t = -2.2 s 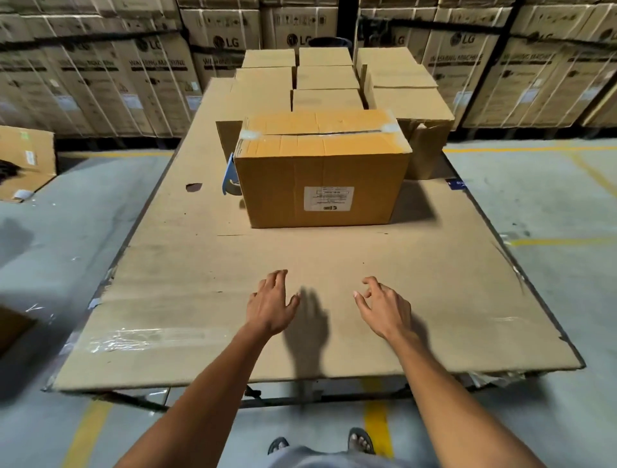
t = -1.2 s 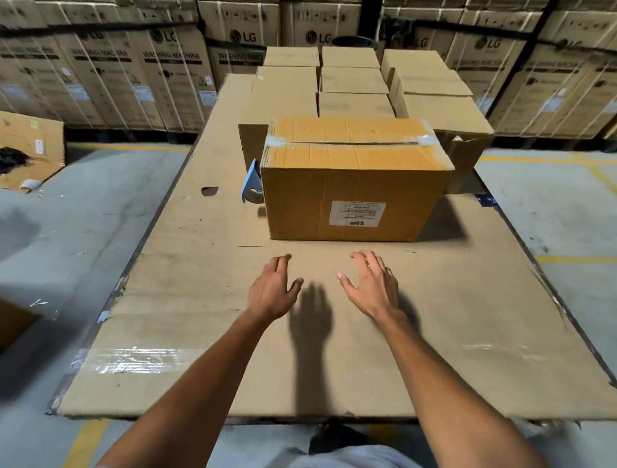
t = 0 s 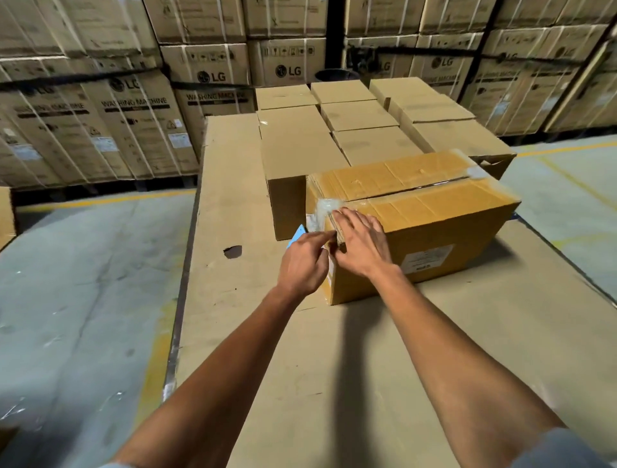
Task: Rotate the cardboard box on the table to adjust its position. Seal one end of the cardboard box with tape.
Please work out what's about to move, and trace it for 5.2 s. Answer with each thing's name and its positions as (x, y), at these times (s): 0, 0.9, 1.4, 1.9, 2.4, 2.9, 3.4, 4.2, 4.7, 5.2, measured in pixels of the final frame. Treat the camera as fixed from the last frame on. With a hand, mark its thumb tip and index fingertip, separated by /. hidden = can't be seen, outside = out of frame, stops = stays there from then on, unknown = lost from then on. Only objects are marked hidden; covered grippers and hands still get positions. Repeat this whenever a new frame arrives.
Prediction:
orange-brown cardboard box with labels: (405, 222) (412, 229) (411, 225) (413, 225) (415, 225) stops
blue tape dispenser with tape roll: (298, 238) (329, 263) (321, 265) (320, 260) (324, 261) (323, 260) (322, 275) (302, 271) (296, 299) (288, 315)
left hand: (321, 248)/(333, 231) (329, 286)/(337, 255) (323, 280)/(334, 254) (322, 281)/(335, 252) (329, 277)/(336, 251) (326, 271)/(338, 248) (325, 288)/(340, 266) (304, 285)/(318, 261) (303, 286)/(309, 276) (297, 295)/(298, 301)
right hand: (332, 247)/(336, 210) (367, 266)/(353, 236) (361, 266)/(350, 228) (339, 254)/(349, 206) (342, 256)/(353, 205) (344, 255)/(353, 205) (342, 254)/(352, 205) (339, 253)/(355, 205) (328, 292)/(306, 259) (307, 312)/(295, 290)

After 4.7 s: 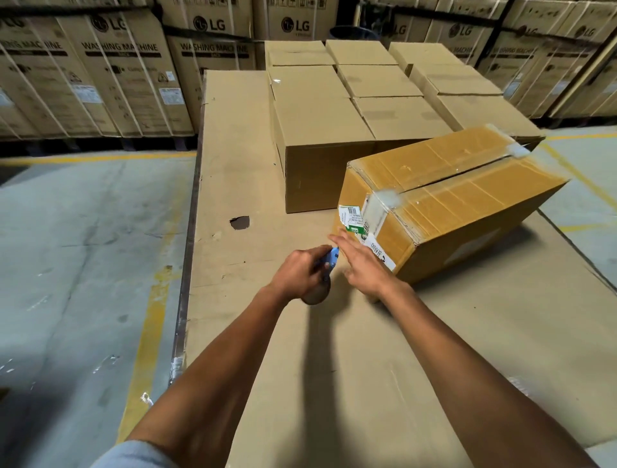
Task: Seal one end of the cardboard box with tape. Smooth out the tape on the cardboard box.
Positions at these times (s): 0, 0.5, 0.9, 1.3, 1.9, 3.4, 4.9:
orange-brown cardboard box with labels: (443, 203) (443, 203) (443, 203) (443, 203) (452, 206) (442, 206) (453, 226)
blue tape dispenser with tape roll: (320, 278) (308, 292) (296, 286) (288, 269) (311, 280) stops
left hand: (323, 263)/(329, 253) (315, 272)/(314, 278) (294, 272)/(293, 274) (279, 235)/(282, 236) (394, 220)/(378, 196) (390, 224)/(375, 197) (446, 252)/(431, 229)
right hand: (349, 271)/(328, 235) (325, 291)/(312, 267) (316, 293)/(305, 268) (301, 279)/(302, 250) (393, 202)/(386, 184) (391, 216)/(384, 186) (449, 258)/(468, 243)

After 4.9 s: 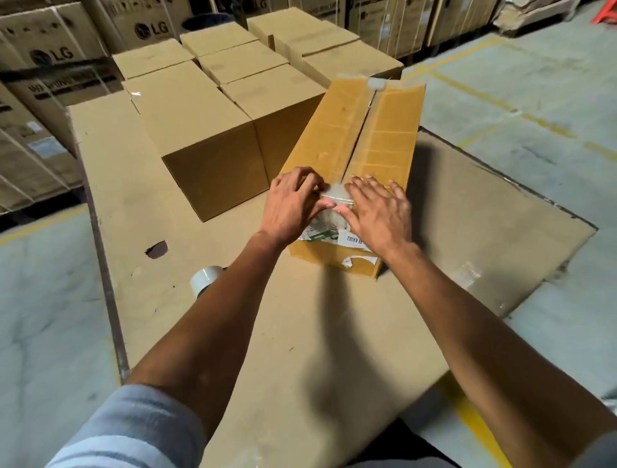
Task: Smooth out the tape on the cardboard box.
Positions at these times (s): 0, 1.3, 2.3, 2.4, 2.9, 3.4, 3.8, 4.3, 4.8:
left hand: (333, 200)/(318, 185) (330, 206)/(329, 179) (330, 207)/(329, 178) (327, 199)/(330, 179) (328, 216)/(327, 179) (336, 213)/(327, 178) (324, 194)/(328, 178) (335, 218)/(327, 180) (338, 216)/(325, 181)
right hand: (338, 204)/(353, 184) (338, 207)/(346, 180) (339, 206)/(346, 179) (340, 201)/(345, 180) (338, 220)/(346, 179) (340, 210)/(348, 179) (336, 198)/(345, 182) (334, 199)/(345, 179) (333, 211)/(347, 179)

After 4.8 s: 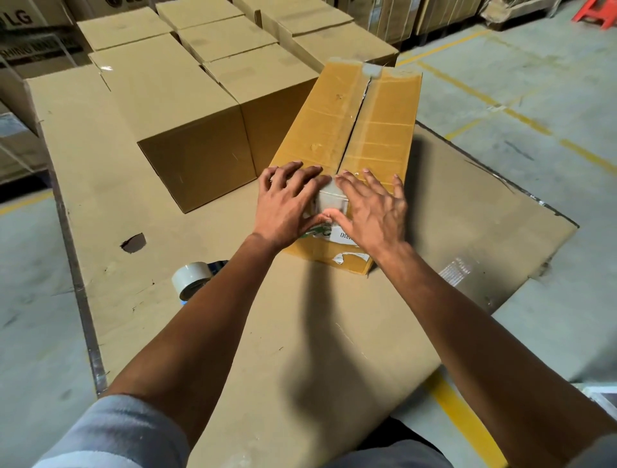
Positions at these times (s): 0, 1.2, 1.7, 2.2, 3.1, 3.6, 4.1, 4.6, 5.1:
orange-brown cardboard box with labels: (347, 162) (347, 168) (347, 169) (346, 168) (340, 169) (320, 169) (315, 164) (290, 154) (296, 152)
left hand: (333, 212)/(319, 174) (339, 177)/(328, 152) (340, 171)/(325, 152) (340, 171)/(326, 152) (346, 166)/(329, 158) (346, 185)/(335, 150) (341, 187)/(332, 142) (300, 166)/(296, 122) (289, 181)/(290, 134)
right hand: (328, 207)/(343, 173) (337, 180)/(370, 142) (348, 174)/(361, 150) (344, 174)/(355, 153) (378, 166)/(384, 141) (356, 170)/(342, 143) (357, 167)/(349, 128) (326, 146)/(321, 112) (326, 162)/(319, 124)

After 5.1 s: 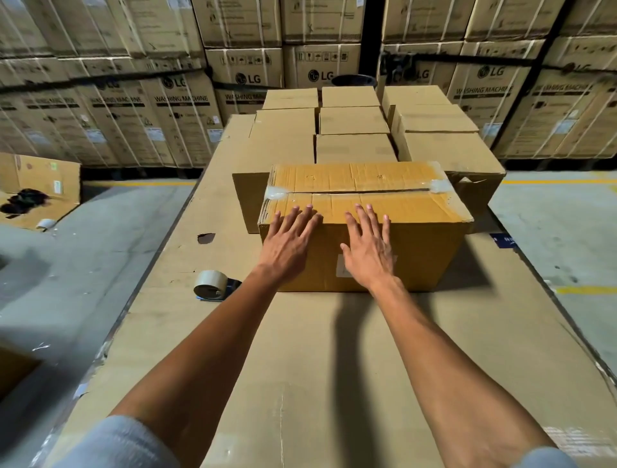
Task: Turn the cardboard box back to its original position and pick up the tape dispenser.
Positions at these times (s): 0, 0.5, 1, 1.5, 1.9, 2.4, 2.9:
orange-brown cardboard box with labels: (362, 226) (388, 224) stops
blue tape dispenser with tape roll: (216, 287) (216, 287) (224, 287) (231, 290) stops
left hand: (302, 245)/(316, 209) (221, 279)/(230, 251) (211, 292)/(207, 265) (215, 290)/(212, 267) (220, 287)/(221, 271) (211, 280)/(215, 270) (213, 278)/(220, 273)
right hand: (343, 244)/(349, 210) (261, 281)/(259, 263) (244, 288)/(250, 293) (240, 295)/(242, 296) (249, 295)/(244, 289) (250, 298)/(247, 299) (248, 300)/(248, 298)

